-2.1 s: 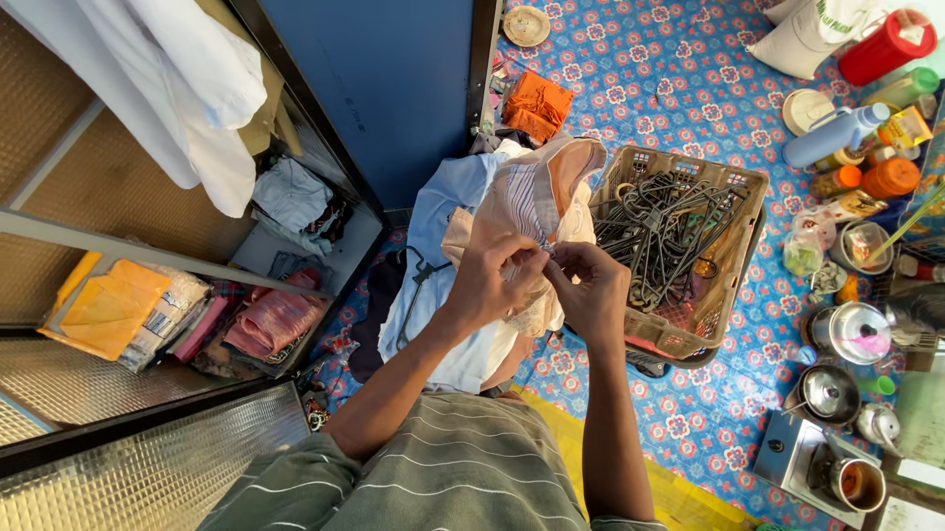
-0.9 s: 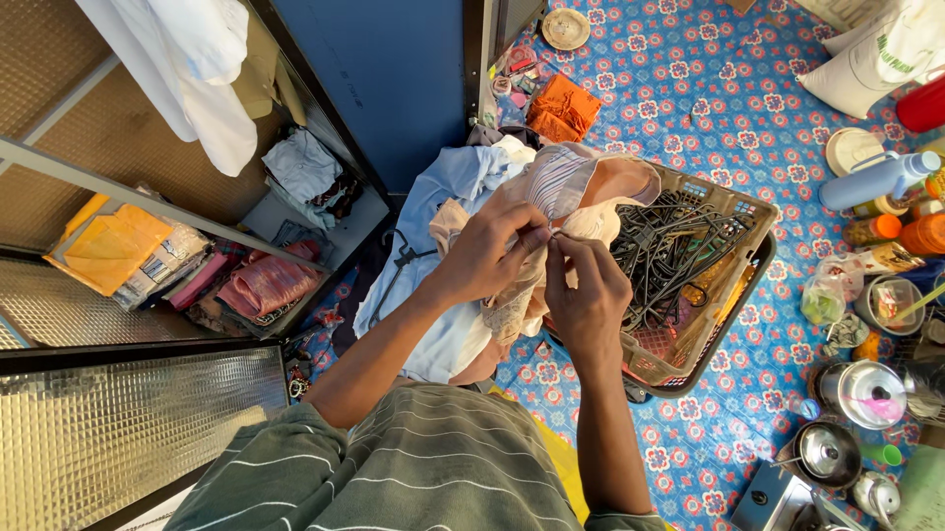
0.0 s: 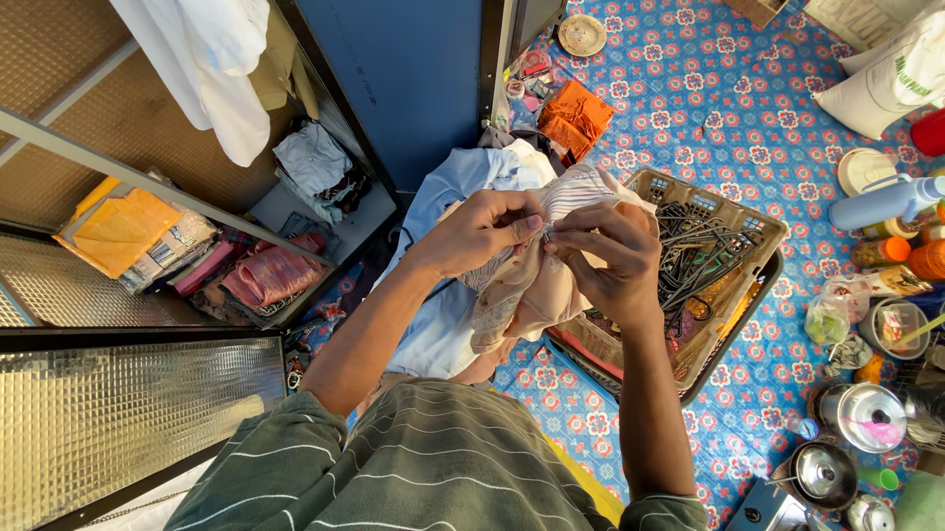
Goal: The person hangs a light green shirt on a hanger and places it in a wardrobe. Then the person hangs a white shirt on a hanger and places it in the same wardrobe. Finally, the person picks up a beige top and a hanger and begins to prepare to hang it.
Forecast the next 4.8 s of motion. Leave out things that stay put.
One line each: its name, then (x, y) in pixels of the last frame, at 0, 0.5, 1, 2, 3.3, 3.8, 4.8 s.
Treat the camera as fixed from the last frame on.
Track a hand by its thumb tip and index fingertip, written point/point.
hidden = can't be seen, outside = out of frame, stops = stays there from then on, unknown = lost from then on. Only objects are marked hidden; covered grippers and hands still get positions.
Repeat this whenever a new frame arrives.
beige top with striped lining: (543, 258) (543, 274) (563, 232) (551, 236) (498, 257) (514, 281) (524, 309)
left hand: (543, 225)/(545, 232) (553, 225)/(546, 212) (532, 230)/(534, 221) (534, 213)/(528, 209) (536, 247)/(530, 242) (536, 229)/(532, 229) (544, 254)/(537, 248)
right hand: (550, 247)/(556, 236) (566, 215)/(583, 207) (581, 219)/(593, 216) (536, 256)/(549, 237) (549, 245)/(550, 245) (544, 258)/(552, 241) (568, 254)/(578, 256)

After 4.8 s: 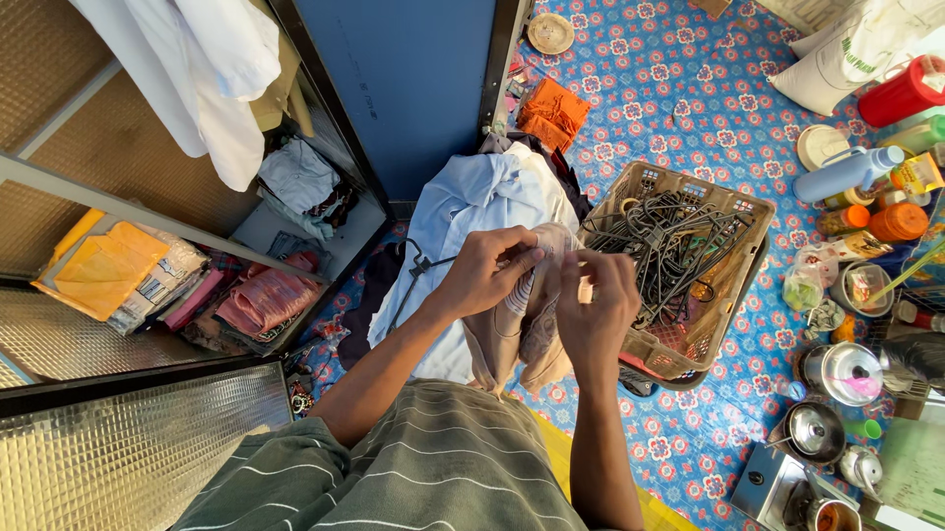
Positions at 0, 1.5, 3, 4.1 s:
beige top with striped lining: (527, 310) (541, 281) (451, 320) (463, 308)
left hand: (542, 255)/(534, 249) (550, 243)/(538, 239) (475, 286)/(477, 282) (506, 246)/(503, 247)
right hand: (566, 253)/(575, 254) (577, 244)/(568, 256) (481, 287)/(491, 283) (505, 279)/(523, 270)

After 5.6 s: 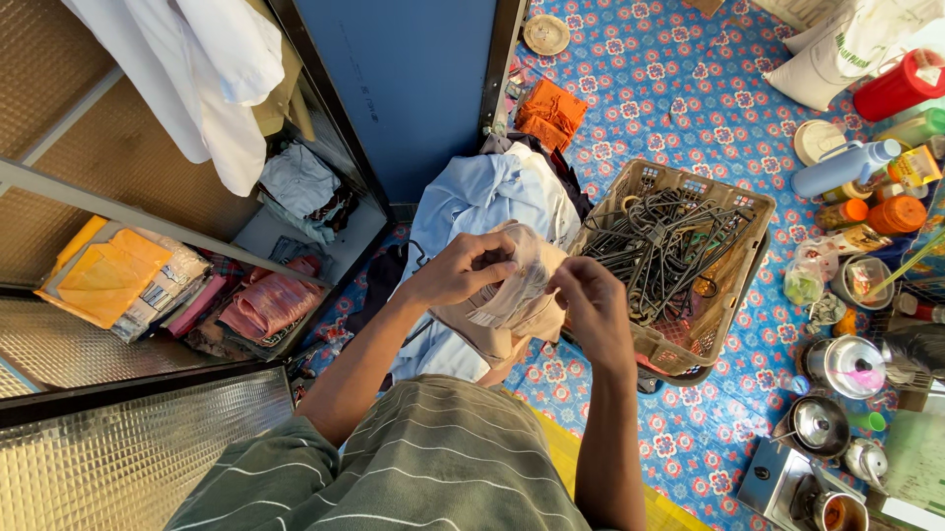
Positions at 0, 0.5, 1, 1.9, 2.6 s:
beige top with striped lining: (509, 295) (506, 298) (522, 290) (560, 283) (561, 350)
left hand: (515, 270)/(511, 269) (522, 275)/(513, 273) (546, 254)/(539, 255) (484, 277)/(460, 243) (466, 233)/(475, 224)
right hand: (554, 274)/(548, 274) (540, 276)/(534, 280) (551, 271)/(556, 254) (746, 231)/(727, 246) (756, 385)/(743, 393)

